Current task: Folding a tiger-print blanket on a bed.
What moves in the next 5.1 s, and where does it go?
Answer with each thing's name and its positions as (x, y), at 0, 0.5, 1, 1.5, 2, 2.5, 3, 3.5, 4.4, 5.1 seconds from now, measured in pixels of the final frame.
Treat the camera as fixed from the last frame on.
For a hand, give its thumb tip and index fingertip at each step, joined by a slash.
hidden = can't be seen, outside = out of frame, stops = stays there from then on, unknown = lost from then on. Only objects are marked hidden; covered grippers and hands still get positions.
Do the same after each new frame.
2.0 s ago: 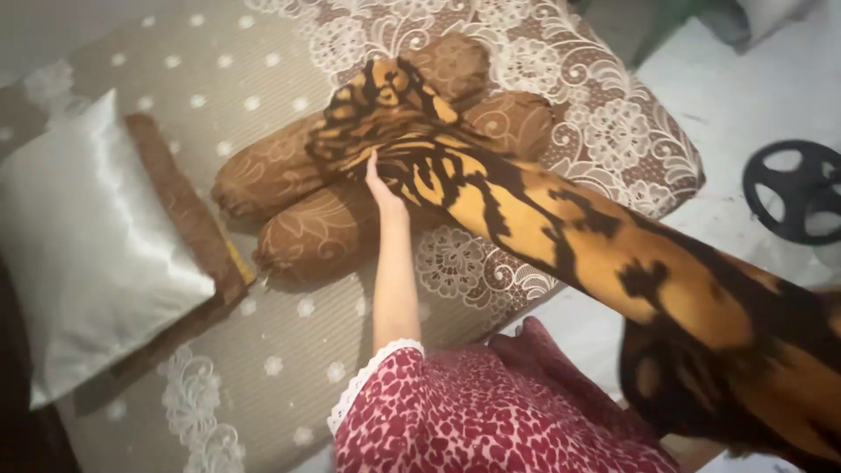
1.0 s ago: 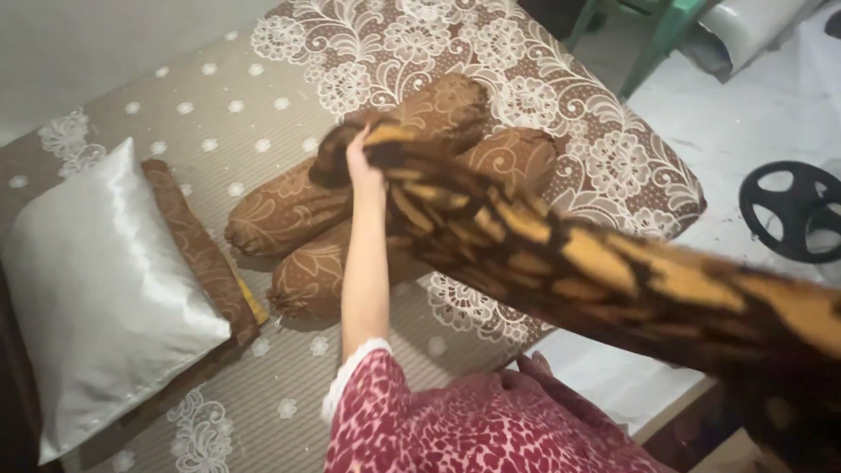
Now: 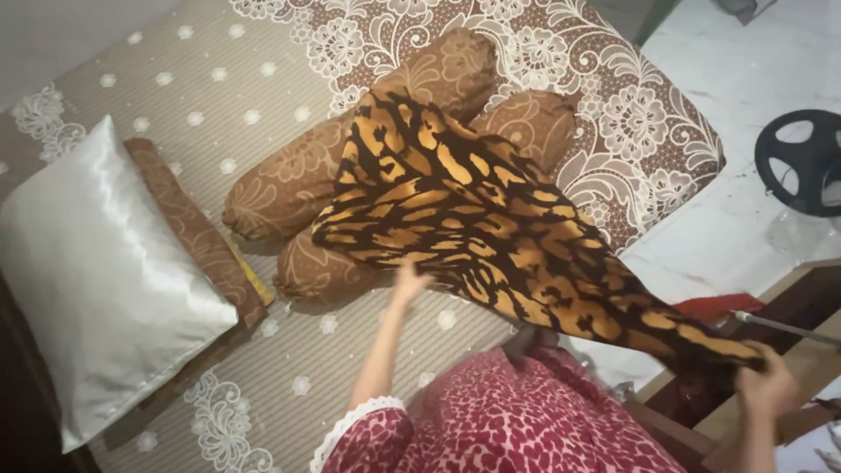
tiger-print blanket: (493, 230) (476, 225) (493, 198) (495, 212) (515, 224) (456, 217) (434, 215) (441, 218) (449, 241) (456, 244)
left hand: (434, 275)/(417, 249) (645, 322)/(656, 285) (667, 277)/(648, 252) (709, 337)/(724, 309) (685, 322)/(682, 285) (470, 300)/(470, 287) (487, 318)/(484, 322) (513, 314)/(501, 323) (527, 351)/(516, 345) (523, 356)/(525, 351)
right hand: (751, 364)/(749, 344) (671, 322)/(680, 291) (677, 302)/(646, 292) (742, 259)/(713, 253) (718, 244)/(693, 241) (572, 206)/(578, 185) (553, 205)/(548, 194) (545, 205)/(545, 184) (565, 216)/(547, 207) (574, 209)/(575, 215)

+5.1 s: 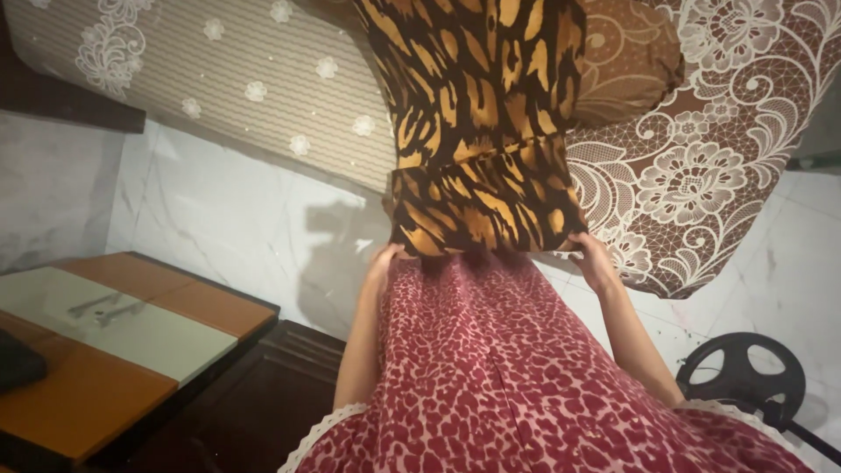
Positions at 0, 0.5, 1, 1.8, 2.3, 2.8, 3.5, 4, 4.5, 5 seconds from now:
tiger-print blanket: (484, 125) (483, 113) (486, 32) outside outside outside (323, 156) outside (160, 3) (199, 57)
left hand: (402, 243)/(408, 242) (402, 233)/(398, 229) (414, 169)/(411, 141) (411, 76)/(400, 76) (408, 86)/(388, 87) (385, 49)/(394, 49) (133, 173)/(173, 155) outside (51, 73)/(65, 69) (123, 152)/(117, 132)
right hand: (572, 233)/(566, 236) (576, 227)/(576, 223) (592, 118)/(604, 109) (544, 3)/outside (536, 78)/(580, 72) (559, 33)/(565, 49) (464, 94)/(468, 84) outside (276, 65)/(307, 50) (280, 128)/(301, 108)

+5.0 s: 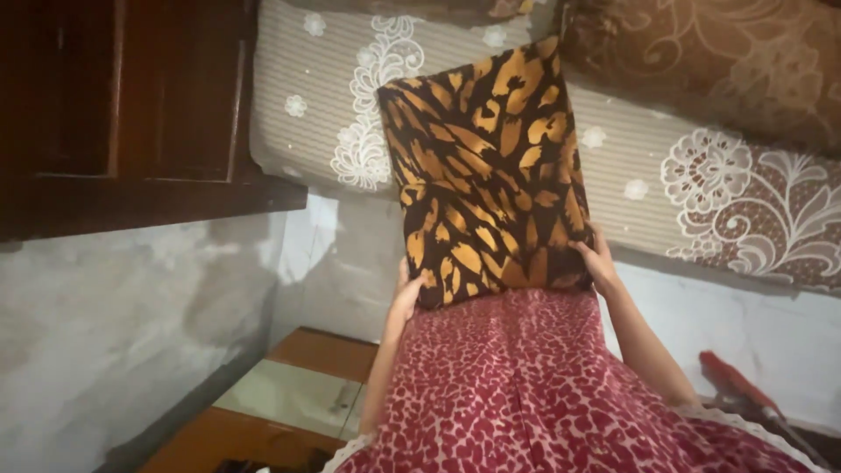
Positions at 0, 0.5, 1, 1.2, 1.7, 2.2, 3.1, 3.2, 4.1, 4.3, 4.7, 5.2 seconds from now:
tiger-print blanket: (486, 181) (477, 175) (477, 168) (476, 164) (481, 174) (480, 167) (485, 145) (483, 118) (447, 24) (445, 16) (442, 9) (442, 20)
left hand: (425, 272)/(410, 251) (421, 249)/(419, 239) (422, 233)/(425, 236) (420, 231)/(410, 227) (409, 245)/(408, 248) (408, 244)/(406, 233) (404, 214)/(374, 203) (389, 173)/(361, 166) (388, 51)/(375, 59) (380, 44)/(357, 57) (433, 29)/(416, 3) (375, 51)/(355, 60)
right hand: (572, 239)/(583, 217) (556, 237)/(576, 227) (535, 239)/(560, 226) (542, 232)/(559, 225) (569, 240)/(584, 238) (578, 227)/(591, 213) (569, 227)/(576, 195) (576, 178)/(592, 148) (504, 17)/(525, 12) (513, 6)/outside (437, 12)/outside outside

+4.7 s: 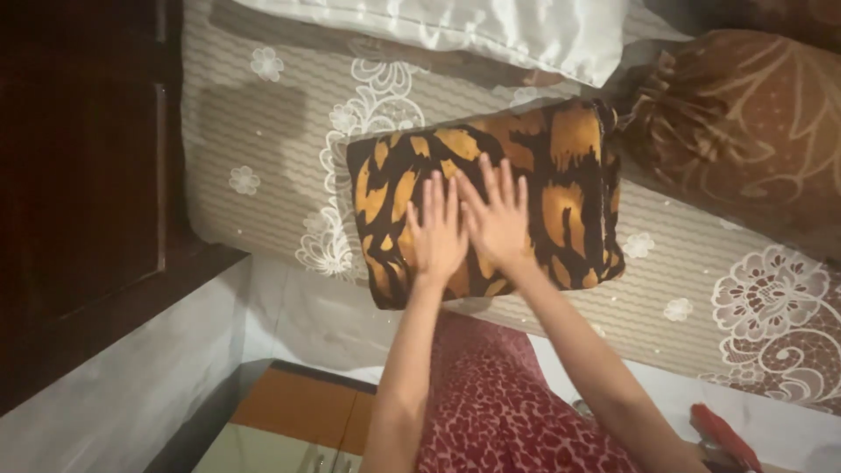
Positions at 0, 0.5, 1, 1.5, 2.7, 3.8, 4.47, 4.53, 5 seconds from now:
tiger-print blanket: (484, 204) (477, 197) (484, 220) (475, 218) (476, 214) (474, 209) (451, 208) (447, 208) (437, 206)
left hand: (466, 216)/(447, 179) (384, 219)/(356, 217) (393, 258)/(378, 255) (353, 186)/(351, 190) (401, 199)/(373, 169) (364, 288)/(364, 286) (320, 169)/(324, 170) (319, 165)/(323, 169) (293, 152)/(297, 147)
right hand: (475, 202)/(470, 168) (565, 167)/(595, 146) (576, 202)/(591, 195) (580, 152)/(604, 143) (516, 209)/(525, 172) (554, 243)/(581, 233) (383, 297)/(366, 296) (379, 292)/(360, 286) (369, 291)/(359, 282)

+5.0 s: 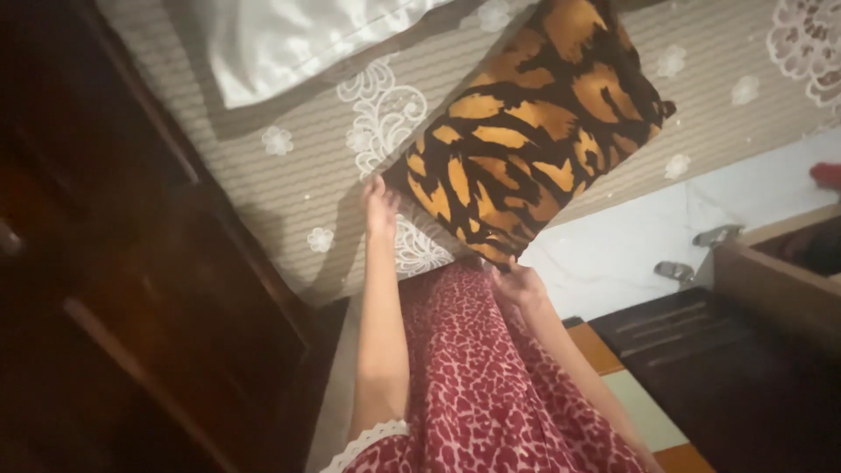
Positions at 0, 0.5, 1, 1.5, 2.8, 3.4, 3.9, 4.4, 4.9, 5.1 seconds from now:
tiger-print blanket: (528, 138) (536, 138) (537, 144) (535, 130) (632, 150) (725, 251) (829, 264) outside outside outside
left hand: (379, 176)/(377, 172) (380, 174)/(372, 177) (464, 232)/(453, 224) (453, 224)/(449, 222) (514, 192)/(522, 192) (615, 203)/(602, 180) (839, 160)/(824, 162) outside outside outside
right hand: (511, 254)/(497, 252) (503, 259)/(518, 247) (484, 239)/(492, 231) (486, 250)/(492, 249) (663, 231)/(632, 227) (817, 309)/(781, 287) outside/(832, 291) outside outside outside

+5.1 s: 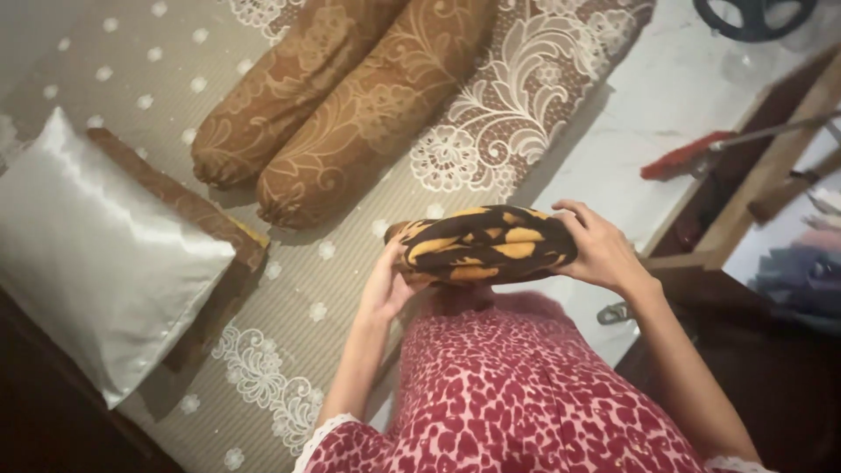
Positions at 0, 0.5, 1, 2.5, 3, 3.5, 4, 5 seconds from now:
tiger-print blanket: (484, 246) (475, 250) (480, 240) (505, 236) (507, 235) (507, 244) stops
left hand: (400, 242)/(418, 235) (390, 273)/(395, 265) (499, 277)/(510, 252) (473, 256)/(466, 243) (489, 273)/(483, 222) (494, 239)/(505, 239) (490, 241)/(509, 236) (485, 238)/(499, 236)
right hand: (547, 266)/(553, 219) (541, 266)/(525, 224) (554, 267)/(532, 224) (565, 274)/(546, 237) (570, 275)/(553, 238) (581, 248)/(556, 224) (575, 255)/(571, 241) (595, 253)/(586, 236)

